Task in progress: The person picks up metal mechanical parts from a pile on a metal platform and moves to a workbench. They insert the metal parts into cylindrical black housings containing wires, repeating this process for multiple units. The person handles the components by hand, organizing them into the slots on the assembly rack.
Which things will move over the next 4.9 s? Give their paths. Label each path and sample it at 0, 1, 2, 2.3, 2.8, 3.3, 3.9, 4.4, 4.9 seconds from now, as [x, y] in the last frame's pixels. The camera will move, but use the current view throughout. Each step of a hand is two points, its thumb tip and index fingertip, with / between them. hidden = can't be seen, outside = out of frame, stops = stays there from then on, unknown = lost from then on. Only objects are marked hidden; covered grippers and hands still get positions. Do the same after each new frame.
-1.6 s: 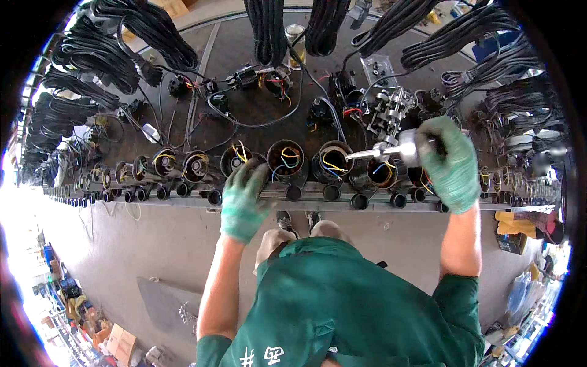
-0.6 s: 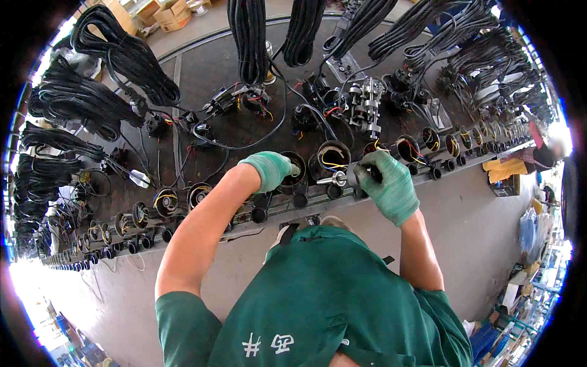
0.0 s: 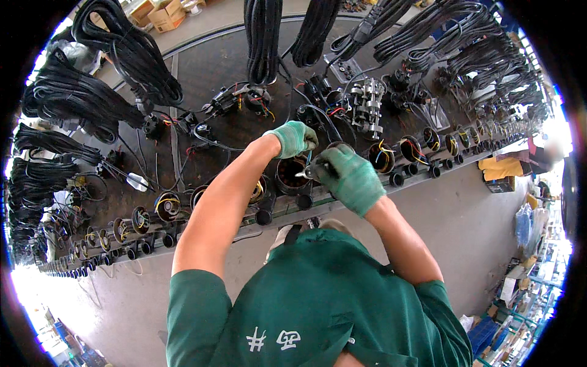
steel rotor shaft with bearings: [319, 171] [294, 169] stops
steel rotor shaft with bearings: hidden hidden hidden hidden [359, 105] [337, 103] [376, 145] [410, 144] [346, 157]
bunch of steel rotor shafts: [366, 106] [366, 106] [365, 120] [366, 116] [368, 125] [367, 118] [385, 112] stops
left hand: [311, 147]/[315, 145] [310, 152]/[310, 143] [303, 162]/[297, 149] [302, 164]/[295, 149] [355, 121]/[361, 114] [324, 108]/[319, 106] [362, 163]/[354, 150] [331, 185]/[331, 162] [316, 158]/[314, 152]
right hand: [321, 170]/[325, 158] [324, 170]/[323, 157] [376, 122]/[368, 108] [377, 121]/[378, 110] [382, 131]/[373, 113] [375, 127]/[371, 111] [386, 133]/[377, 118] [408, 141]/[411, 133] [344, 159]/[344, 150]

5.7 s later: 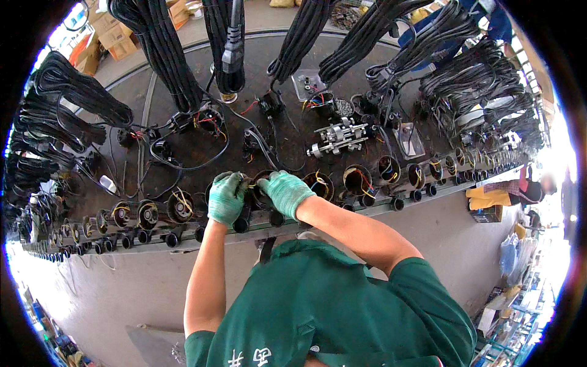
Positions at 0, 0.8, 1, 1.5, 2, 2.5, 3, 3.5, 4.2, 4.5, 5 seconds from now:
steel rotor shaft with bearings: [264, 188] [273, 187] [275, 187] [281, 186] stops
steel rotor shaft with bearings: hidden [321, 149] [317, 148] [321, 132] [351, 142] [409, 162] [374, 190] [348, 193] [309, 191] [314, 194] hidden
bunch of steel rotor shafts: [340, 138] [328, 142] [328, 141] [324, 137] [341, 134] stops
left hand: [245, 182]/[244, 178] [317, 161]/[308, 145] [316, 163]/[308, 151] [315, 140]/[308, 136] [325, 137]/[331, 133] [330, 187]/[331, 159] [306, 175]/[325, 169] [313, 175]/[318, 172] [321, 172]/[322, 167] [321, 172]/[324, 166] [314, 169]/[311, 162]
right hand: [270, 191]/[266, 185] [346, 148]/[333, 130] [342, 140]/[331, 132] [340, 143]/[330, 128] [353, 155]/[350, 142] [405, 172]/[411, 164] [372, 196]/[373, 186] [349, 196]/[351, 186] [312, 193]/[310, 184] [324, 200]/[316, 190] [354, 137]/[353, 124]

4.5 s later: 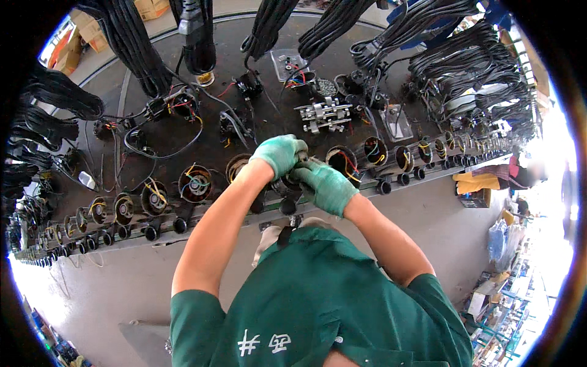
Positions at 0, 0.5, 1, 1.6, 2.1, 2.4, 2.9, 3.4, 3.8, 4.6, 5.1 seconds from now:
steel rotor shaft with bearings: [293, 179] hidden hidden hidden [305, 171] stops
steel rotor shaft with bearings: hidden hidden hidden hidden [415, 172] [432, 185] [454, 196] [467, 130] [414, 179] [378, 247] [432, 177]
bunch of steel rotor shafts: [324, 116] [321, 115] [312, 122] [376, 136] [403, 158] [425, 169] [430, 181] [455, 149] [458, 108] [422, 116] [430, 118]
left hand: [303, 155]/[305, 148] [295, 151]/[291, 144] [287, 154]/[283, 152] [338, 140]/[324, 124] [433, 211]/[425, 157] [432, 199]/[446, 177] [468, 208]/[448, 184] [468, 124]/[471, 117] [415, 182]/[411, 170] [371, 254]/[373, 243] [432, 183]/[420, 161]
right hand: [305, 185]/[296, 174] [338, 118]/[337, 104] [320, 126]/[320, 115] [396, 122]/[368, 114] [419, 159]/[393, 150] [451, 183]/[418, 163] [451, 189]/[423, 176] [483, 153]/[458, 132] [465, 113]/[459, 105] [437, 113]/[436, 107] [440, 187]/[438, 168]

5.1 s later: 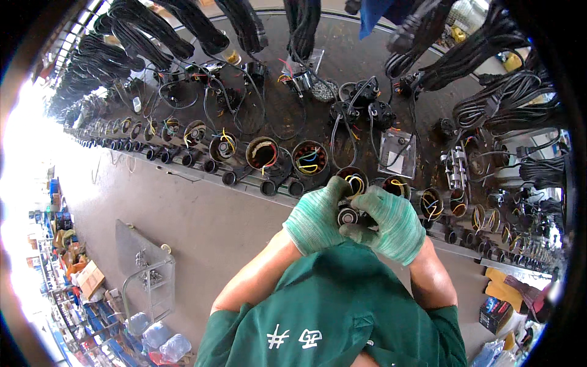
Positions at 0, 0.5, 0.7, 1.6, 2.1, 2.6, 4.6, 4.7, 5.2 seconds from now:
steel rotor shaft with bearings: [349, 217] [291, 176] [266, 143] [263, 148] [263, 156] [259, 156] stops
bunch of steel rotor shafts: [455, 168] [455, 168] [455, 168] [455, 168] [455, 168] [455, 168] [464, 164] [472, 169] [464, 209]
left hand: [357, 229]/[349, 190] [279, 207]/[267, 168] [278, 184]/[269, 156] [305, 180]/[303, 173] [309, 179]/[308, 165] [298, 181]/[295, 171] [270, 269]/[265, 259] [280, 253]/[277, 242] [455, 224]/[467, 210]
right hand: [346, 233]/[353, 204] [313, 192]/[311, 177] [284, 153]/[286, 137] [261, 153]/[272, 144] [265, 164]/[268, 155] [264, 158]/[261, 154] [469, 160]/[467, 165] [479, 165]/[474, 166] [475, 213]/[465, 204]

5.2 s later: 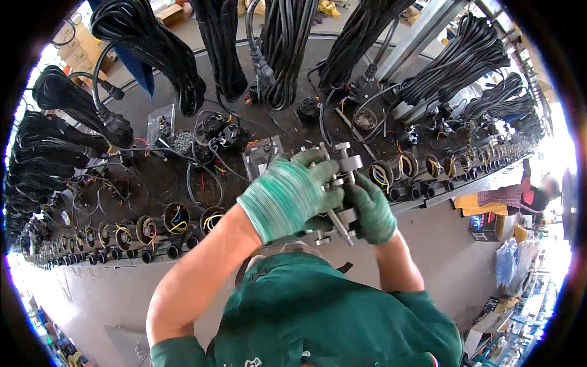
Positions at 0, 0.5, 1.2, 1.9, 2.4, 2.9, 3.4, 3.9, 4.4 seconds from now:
steel rotor shaft with bearings: hidden [295, 210] [282, 183] [144, 253] [167, 274] [179, 269] [217, 259] [241, 238] [196, 207]
bunch of steel rotor shafts: [332, 188] [302, 229] [284, 228] [394, 180] [394, 162] [382, 163] [376, 176] stops
left hand: [319, 214]/[327, 191] [293, 228]/[293, 210] [294, 200]/[269, 187] [146, 260]/[143, 251] [170, 274]/[168, 270] [182, 267]/[179, 263] [222, 261]/[204, 233] [193, 223]/[179, 205] [188, 234]/[187, 227]
right hand: [350, 184]/[337, 180] [315, 223]/[283, 208] [293, 222]/[287, 180] [403, 200]/[407, 172] [392, 183]/[397, 167] [375, 189]/[386, 166] [239, 274]/[207, 248] [229, 268]/[217, 227] [177, 227]/[168, 206]

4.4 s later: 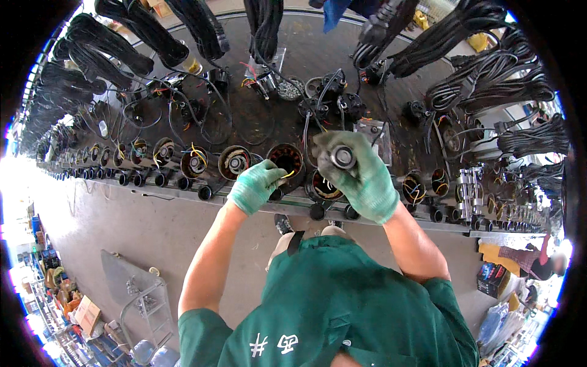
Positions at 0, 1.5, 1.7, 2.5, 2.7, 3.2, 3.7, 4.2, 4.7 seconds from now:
steel rotor shaft with bearings: [342, 157] [286, 161] [279, 161] stops
steel rotor shaft with bearings: hidden hidden hidden [455, 174] [458, 175] [453, 169] [445, 172] [438, 202] [398, 206]
left hand: [283, 182]/[284, 174] [280, 188]/[280, 178] [275, 188]/[274, 177] [447, 208]/[453, 200] [450, 208]/[456, 200] [457, 137]/[455, 148] [437, 128]/[442, 147] [367, 171]/[363, 149] [315, 168]/[316, 163]
right hand: [323, 170]/[329, 143] [288, 170]/[286, 151] [360, 168]/[364, 147] [458, 193]/[462, 193] [460, 193]/[465, 194] [458, 197]/[461, 198] [469, 204]/[479, 194] [442, 214]/[450, 203] [404, 219]/[410, 202]

